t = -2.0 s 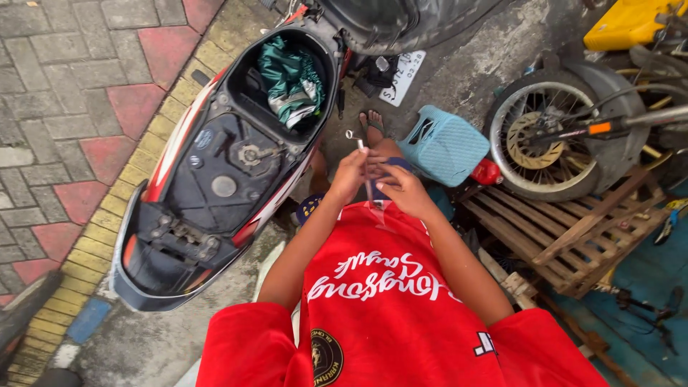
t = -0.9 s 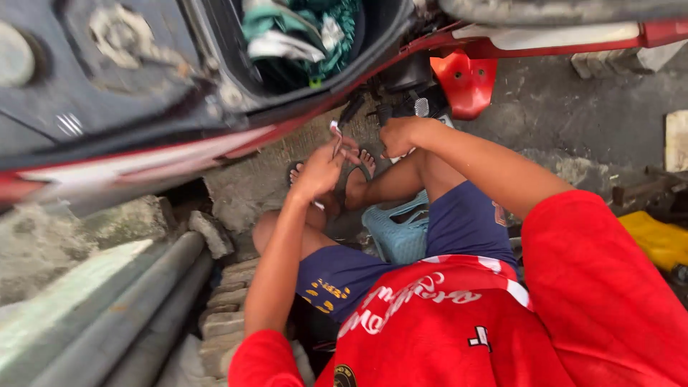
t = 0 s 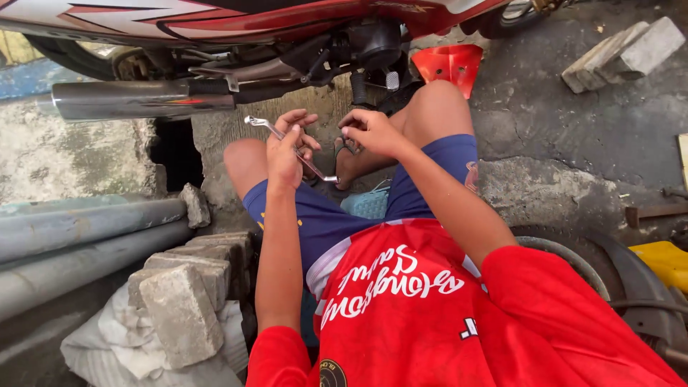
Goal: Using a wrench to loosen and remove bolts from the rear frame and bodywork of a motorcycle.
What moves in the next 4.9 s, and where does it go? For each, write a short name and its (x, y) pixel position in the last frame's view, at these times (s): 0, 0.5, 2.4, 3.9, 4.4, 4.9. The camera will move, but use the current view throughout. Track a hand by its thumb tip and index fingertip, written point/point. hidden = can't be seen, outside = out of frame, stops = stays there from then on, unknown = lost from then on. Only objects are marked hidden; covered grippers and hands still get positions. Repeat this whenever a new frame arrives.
long offset ring wrench: (292, 149) (286, 135) outside outside (267, 75) (341, 127)
small combination wrench: hidden hidden hidden hidden (397, 119) (407, 136)
left hand: (297, 127)/(302, 114) (297, 117)/(301, 104) (368, 89)/(380, 89) (329, 69)/(340, 63) (299, 73)/(307, 63) (330, 96)/(345, 92)
right hand: (345, 130)/(339, 126) (380, 111)/(376, 106) (428, 101)/(418, 87) (398, 96)/(402, 93) (402, 124)/(398, 116) (394, 142)/(391, 140)

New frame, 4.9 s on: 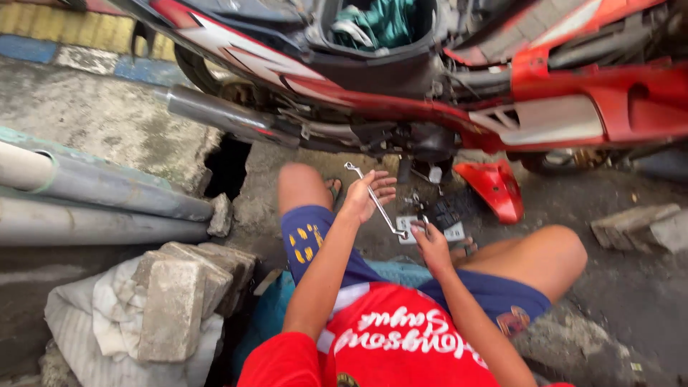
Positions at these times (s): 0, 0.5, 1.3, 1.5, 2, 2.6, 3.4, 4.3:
long offset ring wrench: (375, 200) (410, 212) (384, 221) (371, 203) stops
small combination wrench: (426, 228) (412, 242) (387, 164) (379, 140) (357, 72) (317, 1) (311, 57) (297, 76)
left hand: (372, 172)/(386, 173) (397, 190)/(395, 192) (343, 161)/(342, 157) (337, 152)/(336, 149) (279, 54)/(280, 44) (283, 57)/(282, 49) (280, 55)/(276, 45) (284, 53)/(284, 48)
right hand: (413, 229)/(411, 226) (405, 241)/(407, 249) (401, 248)/(404, 251) (402, 241)/(408, 243) (341, 72)/(345, 71) (307, 15)/(312, 12) (294, 36)/(294, 44) (298, 56)/(296, 60)

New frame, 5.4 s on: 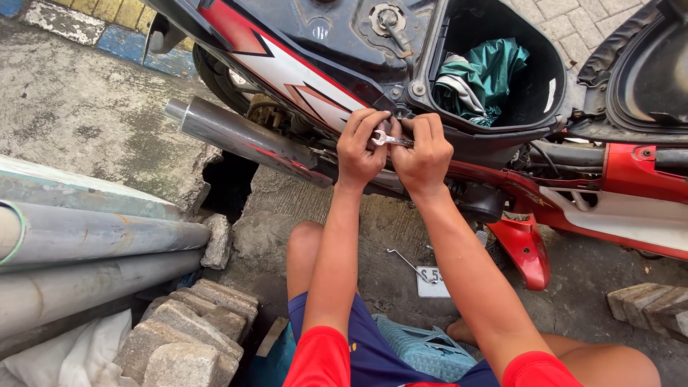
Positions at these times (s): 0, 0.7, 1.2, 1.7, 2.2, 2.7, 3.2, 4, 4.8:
small combination wrench: (398, 141) (403, 131) (408, 125) (444, 122) (451, 92) stops
left hand: (382, 120)/(390, 112) (383, 123)/(389, 117) (391, 124)/(394, 121) (400, 121)/(399, 116) (403, 123)/(406, 116) (403, 121)/(405, 116) (403, 122)/(402, 115) (407, 121)/(399, 116) (401, 120)/(397, 119)
right hand: (398, 119)/(404, 126) (401, 113)/(407, 133) (405, 124)/(404, 136) (443, 123)/(439, 117) (449, 93)/(448, 88) (449, 93)/(448, 90) stops

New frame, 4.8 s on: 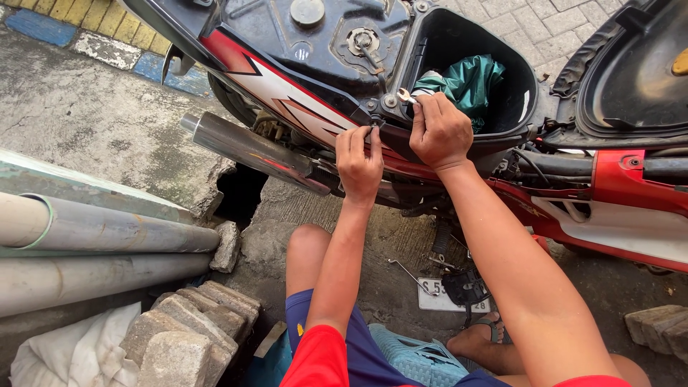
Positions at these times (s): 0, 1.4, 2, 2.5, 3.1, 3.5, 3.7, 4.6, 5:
left hand: (373, 128)/(370, 127) (375, 128)/(374, 125) (377, 127)/(371, 127) (374, 128)/(375, 126) (375, 129)/(376, 125) (374, 128)/(378, 125) (376, 128)/(374, 126) (336, 82)/(326, 56) (335, 83)/(326, 57)
right hand: (417, 104)/(417, 104) (417, 105)/(416, 105) (417, 104)/(417, 105) (417, 104)/(417, 103) (417, 104)/(418, 103) (417, 105)/(417, 103) (417, 105)/(417, 103) (405, 122)/(405, 128) (389, 115)/(395, 130)

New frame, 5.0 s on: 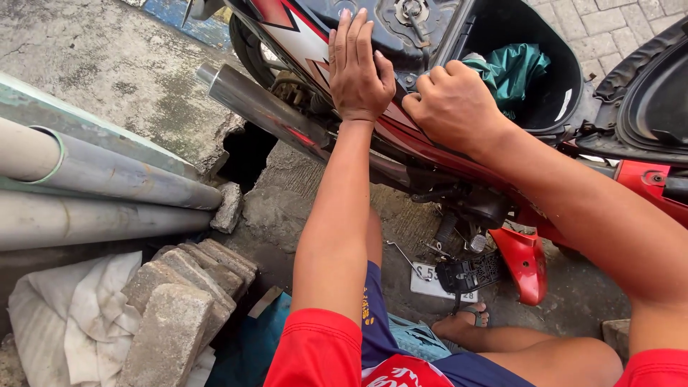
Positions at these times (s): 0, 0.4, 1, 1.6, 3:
small combination wrench: hidden hidden (441, 145) (434, 136) (430, 120)
right hand: (429, 95)/(432, 112) (428, 101)/(432, 111) (456, 144)/(460, 145) (439, 148)/(431, 145) (435, 125)/(438, 126)

